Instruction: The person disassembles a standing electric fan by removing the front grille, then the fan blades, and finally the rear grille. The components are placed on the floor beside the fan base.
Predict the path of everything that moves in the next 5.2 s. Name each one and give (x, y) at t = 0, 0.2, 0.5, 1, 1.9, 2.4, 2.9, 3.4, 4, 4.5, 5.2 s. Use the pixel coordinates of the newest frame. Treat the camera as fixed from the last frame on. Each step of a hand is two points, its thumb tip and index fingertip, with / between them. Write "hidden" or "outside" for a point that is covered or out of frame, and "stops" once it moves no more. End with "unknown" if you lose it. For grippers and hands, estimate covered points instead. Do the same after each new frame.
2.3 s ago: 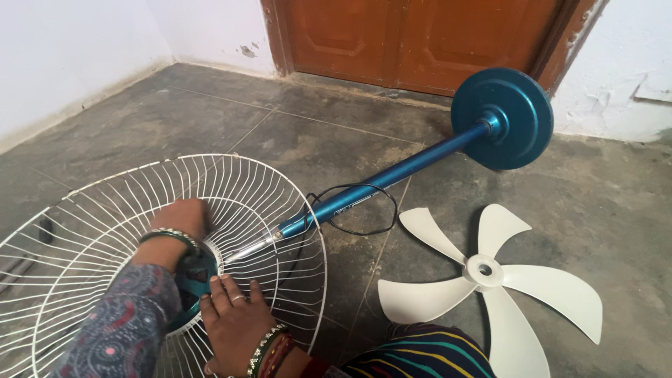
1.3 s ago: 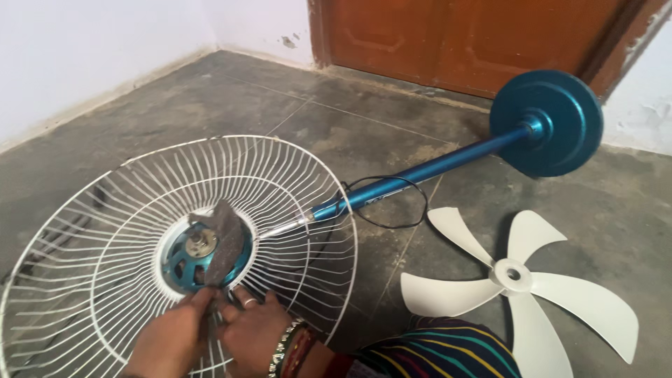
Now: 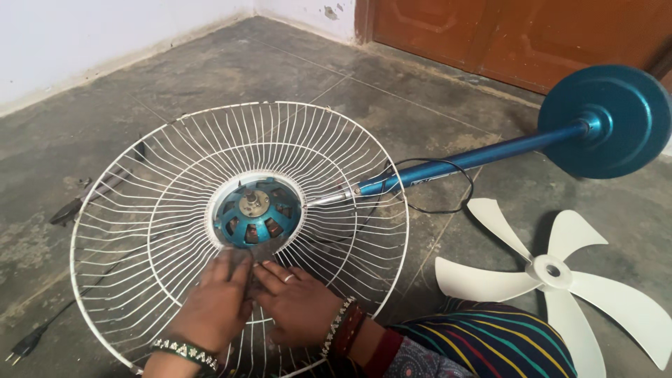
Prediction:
gray-brown cleaning cloth: (248, 265) (241, 259) (224, 247) (213, 239) (213, 237) (174, 269) (161, 238) (158, 240) (149, 225) (113, 205) (146, 223)
left hand: (246, 306)/(247, 252) (219, 286)/(226, 254) (220, 287)/(215, 248) (214, 282)/(210, 240) (182, 290)/(170, 247) (183, 294)/(166, 252) (166, 265)/(169, 223) (142, 263)/(153, 230) (138, 270)/(148, 234) (122, 236)/(130, 206) (149, 256)/(147, 220)
right hand: (273, 340)/(255, 291) (274, 338)/(252, 285) (273, 337)/(254, 281) (269, 333)/(254, 282) (186, 285)/(169, 267) (166, 235)/(174, 200) (159, 280)/(162, 240) (159, 249)/(162, 219) (169, 226)/(172, 197) (146, 236)/(140, 201) (164, 239)/(159, 204)

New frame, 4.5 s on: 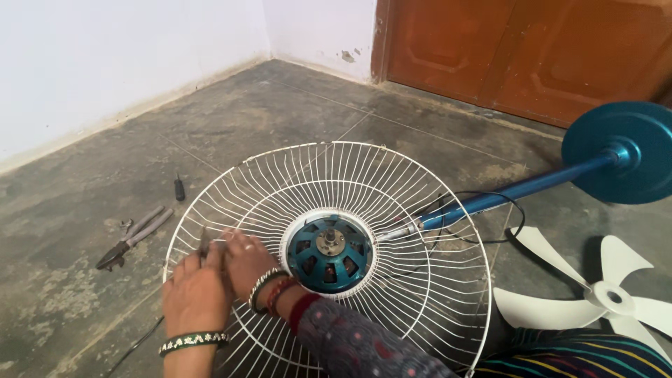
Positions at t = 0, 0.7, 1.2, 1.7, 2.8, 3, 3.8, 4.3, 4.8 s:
gray-brown cleaning cloth: (207, 246) (230, 262) (223, 269) (257, 276) (260, 291) (266, 276) (243, 286) (264, 276) (283, 255)
left hand: (216, 276)/(220, 245) (236, 295)/(230, 259) (239, 303)/(235, 268) (255, 295)/(249, 289) (252, 309)/(251, 279) (262, 305)/(260, 287) (231, 312)/(233, 294) (250, 303)/(256, 287) (275, 294)/(279, 257)
right hand: (225, 274)/(217, 240) (247, 277)/(240, 243) (260, 298)/(242, 276) (274, 342)/(261, 289) (271, 347)/(275, 298) (274, 347)/(276, 299) (274, 347)/(274, 297) (273, 348)/(275, 298) (279, 350)/(277, 304)

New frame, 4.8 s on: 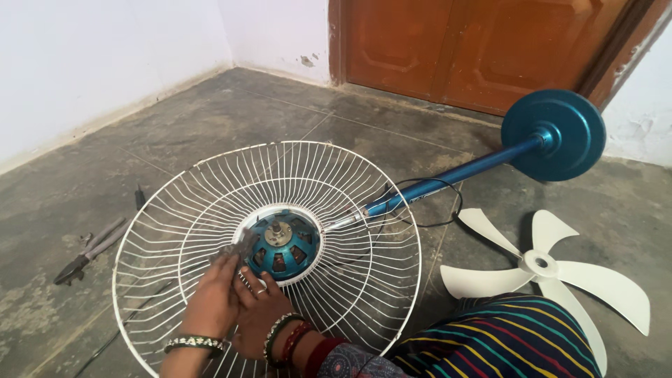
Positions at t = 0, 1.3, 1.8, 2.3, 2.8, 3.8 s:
gray-brown cleaning cloth: (236, 251) (216, 278) (220, 261) (228, 279) (232, 272) (230, 274)
left hand: (230, 287)/(232, 253) (196, 307)/(186, 279) (207, 313)/(203, 282) (203, 315)/(203, 280) (207, 309)/(209, 273) (241, 314)/(238, 292)
right hand: (235, 340)/(234, 299) (232, 329)/(209, 304) (219, 312)/(213, 269) (235, 331)/(228, 286) (205, 352)/(212, 298) (268, 348)/(243, 310)

